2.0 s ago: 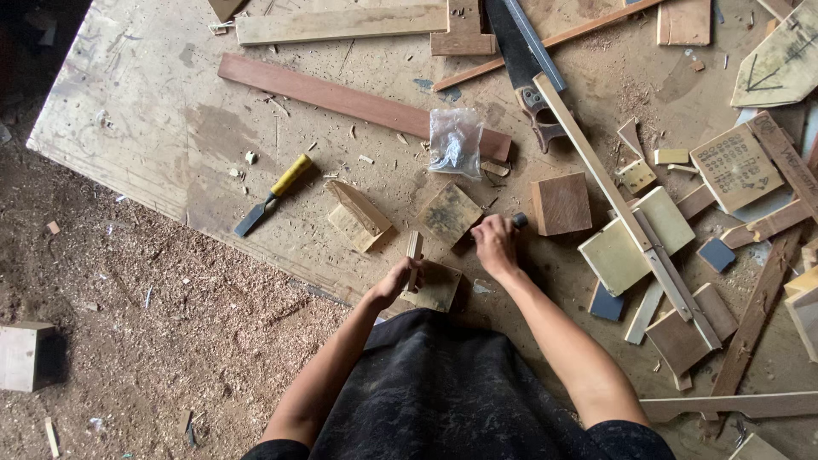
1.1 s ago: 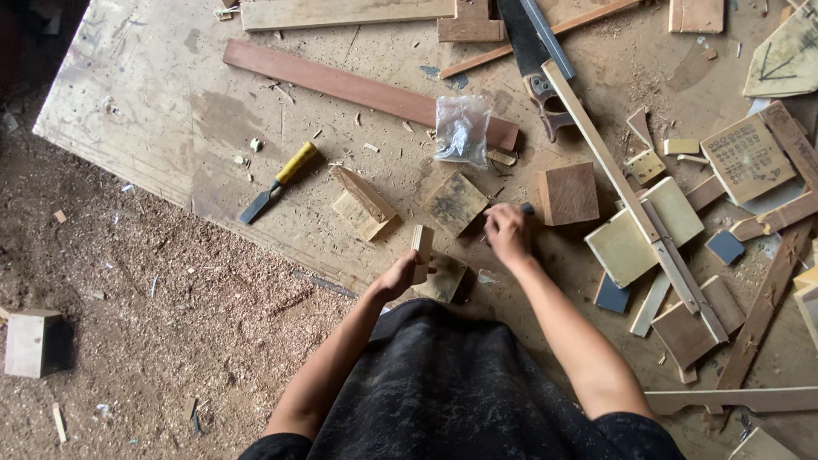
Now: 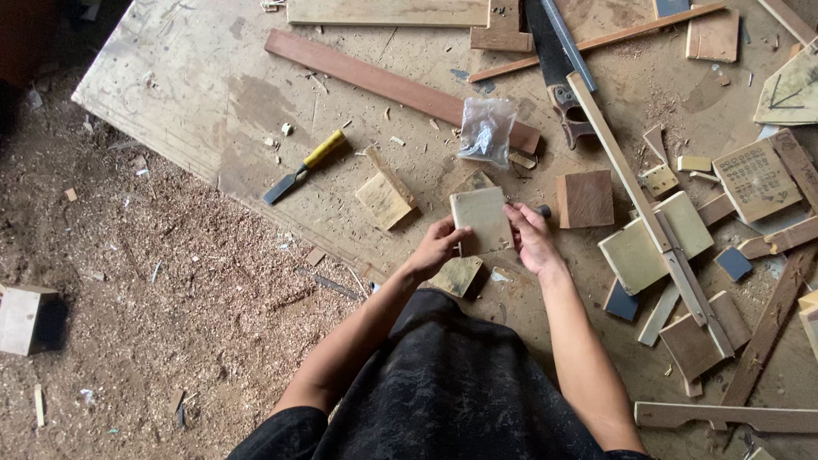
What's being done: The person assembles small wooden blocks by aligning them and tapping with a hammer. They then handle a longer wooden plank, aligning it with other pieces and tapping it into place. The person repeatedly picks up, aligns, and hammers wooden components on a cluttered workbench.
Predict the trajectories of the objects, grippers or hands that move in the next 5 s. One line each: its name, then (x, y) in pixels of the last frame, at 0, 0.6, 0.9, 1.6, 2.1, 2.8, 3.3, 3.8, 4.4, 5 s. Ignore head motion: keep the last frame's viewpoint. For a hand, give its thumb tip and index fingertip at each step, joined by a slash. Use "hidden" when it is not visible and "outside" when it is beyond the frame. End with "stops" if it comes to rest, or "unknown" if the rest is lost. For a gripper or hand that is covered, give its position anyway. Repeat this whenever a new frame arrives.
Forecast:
pale square wooden panel: (482, 220) (493, 225) (523, 207) (454, 187) (453, 187) (447, 182) (476, 194) stops
L-shaped wooden assembly: (386, 192) (386, 192) (417, 196) (393, 178) (414, 181) (408, 190) (419, 194) stops
left hand: (464, 228)/(472, 220) (391, 192)/(387, 137) (405, 176)/(387, 171) (397, 200)/(383, 180) (423, 215)/(404, 165) (400, 173)/(406, 146) (448, 197)/(440, 159) stops
right hand: (514, 210)/(504, 208) (516, 228)/(505, 219) (539, 222)/(528, 223) (481, 189)/(470, 188) (477, 182)/(470, 174) (470, 166)/(458, 165) (504, 177)/(496, 178) (502, 185)/(494, 188) stops

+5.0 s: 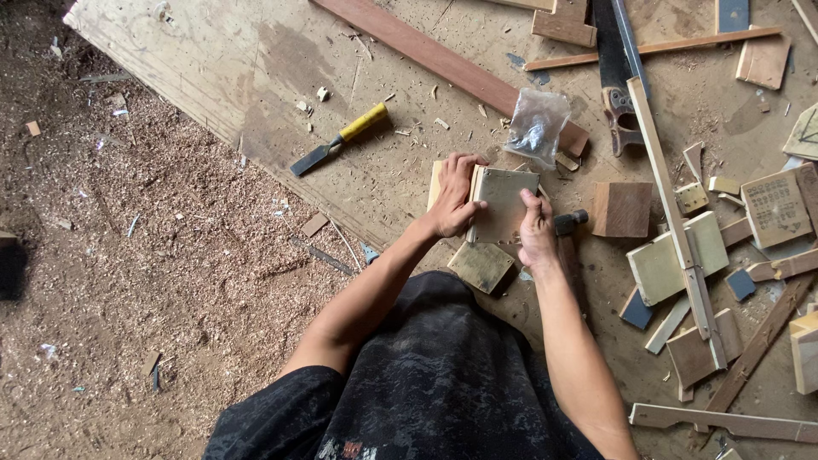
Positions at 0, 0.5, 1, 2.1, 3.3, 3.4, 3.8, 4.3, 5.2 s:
pale square wooden panel: (505, 204) (505, 204) (491, 185) (488, 177) stops
L-shaped wooden assembly: (454, 193) (454, 193) (453, 184) (452, 176) hidden hidden hidden (440, 188) (441, 193)
left hand: (485, 204)/(481, 160) (484, 204)/(481, 159) (467, 184)/(467, 149) (463, 173)/(463, 139) (466, 175)/(468, 138) (466, 174)/(467, 138) (465, 174)/(467, 136) (465, 159)/(464, 135) (460, 156)/(463, 137)
right hand: (530, 192)/(520, 197) (528, 190)/(518, 201) (486, 193)/(501, 176) (476, 181)/(496, 163) stops

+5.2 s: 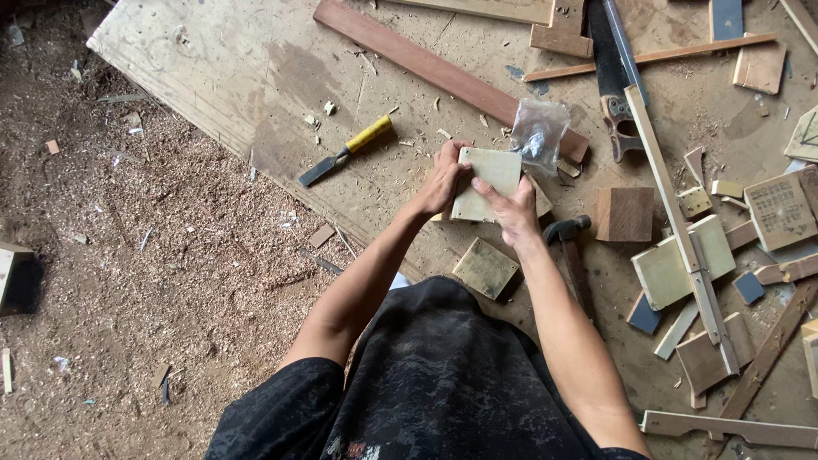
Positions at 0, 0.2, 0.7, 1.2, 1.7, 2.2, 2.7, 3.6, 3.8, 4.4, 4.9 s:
pale square wooden panel: (488, 183) (487, 184) (487, 184) (486, 185) (485, 185) (481, 179) (480, 182) (467, 178) (469, 178) (472, 186) (475, 191)
left hand: (464, 165)/(467, 147) (463, 164)/(467, 148) (462, 168)/(467, 148) (462, 166)/(466, 152) (462, 166)/(465, 149) (445, 197)/(465, 169) (458, 184)/(468, 172) (461, 205)/(469, 173) (458, 203)/(468, 173) (454, 184)/(463, 170) (456, 177)/(457, 146)
right hand: (475, 186)/(494, 170) (475, 185)/(495, 169) (474, 187)/(485, 170) (474, 186)/(488, 170) (474, 186)/(488, 170) (474, 182)/(490, 170) (526, 144)/(519, 139) (462, 150)/(463, 146) (462, 155)/(461, 151) (460, 166)/(464, 149) (462, 171)/(464, 153)

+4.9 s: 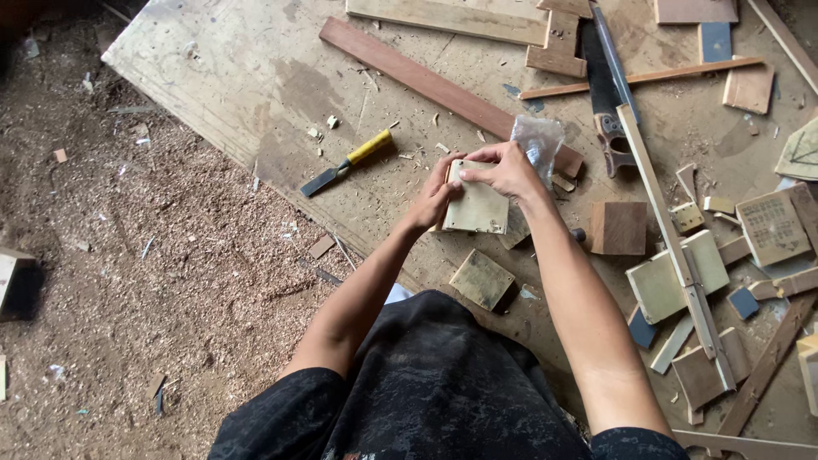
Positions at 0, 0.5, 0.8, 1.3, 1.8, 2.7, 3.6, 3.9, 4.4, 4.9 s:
pale square wooden panel: (478, 198) (472, 197) (469, 197) (460, 195) (457, 195) (466, 204) (470, 207) (467, 209) (469, 205) (490, 210)
L-shaped wooden assembly: (440, 217) (435, 213) (432, 215) hidden hidden hidden hidden hidden hidden (453, 236)
claw hammer with wooden handle: (571, 257) (565, 262) (569, 264) (602, 300) (586, 289) (505, 245) (498, 234) (491, 232) (496, 232) (528, 251)
left hand: (459, 184)/(460, 155) (453, 185)/(455, 160) (449, 185)/(453, 160) (437, 181)/(442, 160) (437, 183)/(442, 158) (450, 191)/(453, 164) (452, 195)/(454, 168) (452, 196)/(453, 167) (451, 197)/(452, 169) (468, 204)/(460, 179)
right hand: (465, 178)/(467, 161) (543, 255)/(570, 237) (547, 260)/(564, 247) (523, 265)/(524, 260) (549, 271)/(568, 260) (494, 212)/(501, 210) (495, 211)/(502, 208) (491, 212)/(500, 208) (499, 211)/(511, 195) (525, 217)/(519, 227)

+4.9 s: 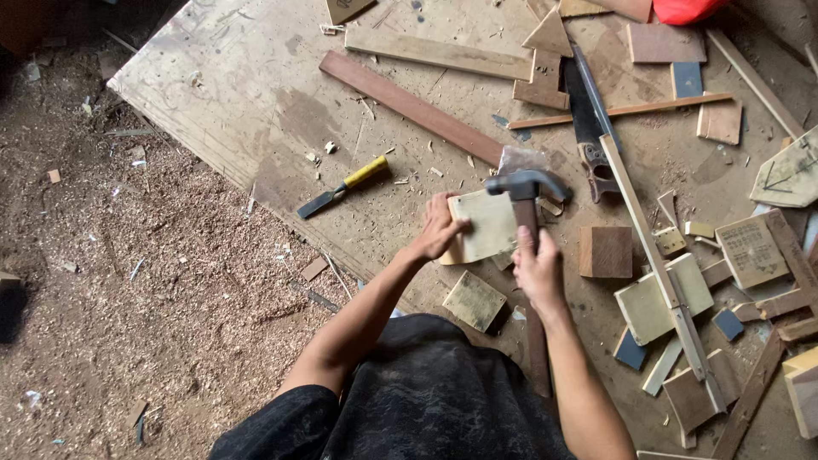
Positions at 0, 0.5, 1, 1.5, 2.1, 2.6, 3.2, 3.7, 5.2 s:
pale square wooden panel: (486, 225) (516, 207) (515, 207) (517, 202) (473, 171) (484, 182) (476, 186) (484, 196) (488, 170)
L-shaped wooden assembly: (451, 250) (476, 242) (472, 239) (454, 209) (465, 221) (466, 227) (464, 224) (454, 230) (470, 213)
claw hammer with wooden handle: (529, 253) (568, 268) (562, 262) (566, 259) (563, 268) (555, 291) (552, 315) (545, 322) (545, 322)
left hand: (466, 219)/(457, 196) (494, 225)/(474, 197) (487, 228)/(476, 204) (489, 237)/(473, 214) (454, 202)/(446, 192) (465, 210)/(451, 199) (461, 217)/(453, 203) (450, 194)/(446, 188) (480, 317)/(489, 280)
right hand: (521, 230)/(515, 240) (554, 244)/(558, 250) (543, 242)/(548, 242) (548, 240)/(552, 241) (553, 241)/(551, 252) (543, 262)/(545, 273) (544, 286)/(552, 293) (524, 241)/(520, 234) (537, 230)/(539, 225)

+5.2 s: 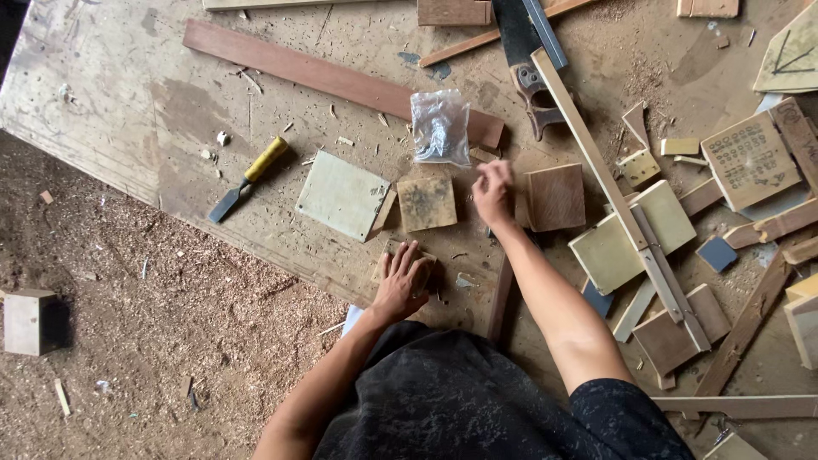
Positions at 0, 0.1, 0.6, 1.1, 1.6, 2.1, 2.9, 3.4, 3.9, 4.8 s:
pale square wooden panel: (343, 195) (343, 195) (343, 195) (343, 195) (343, 195) (343, 195) (326, 158) (319, 167) (323, 166) (318, 171)
L-shaped wooden assembly: (383, 213) (383, 213) (383, 213) (383, 213) (383, 213) (383, 213) (353, 183) (360, 187) stops
claw hammer with wooden handle: (501, 287) (501, 287) (501, 287) (501, 287) (501, 287) (501, 287) (505, 239) (412, 284) (395, 273) (395, 264)
left hand: (427, 299)/(429, 258) (425, 300)/(426, 261) (420, 272)/(419, 253) (319, 198)/(322, 186) (333, 204)/(338, 192) (347, 208)/(347, 198) (313, 161)/(322, 151) (308, 165)/(314, 156) (314, 167)/(321, 157) (312, 173)/(322, 166)
right hand: (483, 177)/(483, 171) (500, 162)/(505, 153) (483, 155)/(488, 155) (357, 193)/(357, 187) (360, 195)/(356, 188) (405, 182)/(402, 173) (493, 213)/(508, 201) (403, 259)/(417, 225) (389, 249)/(406, 227) (388, 242)/(406, 229)

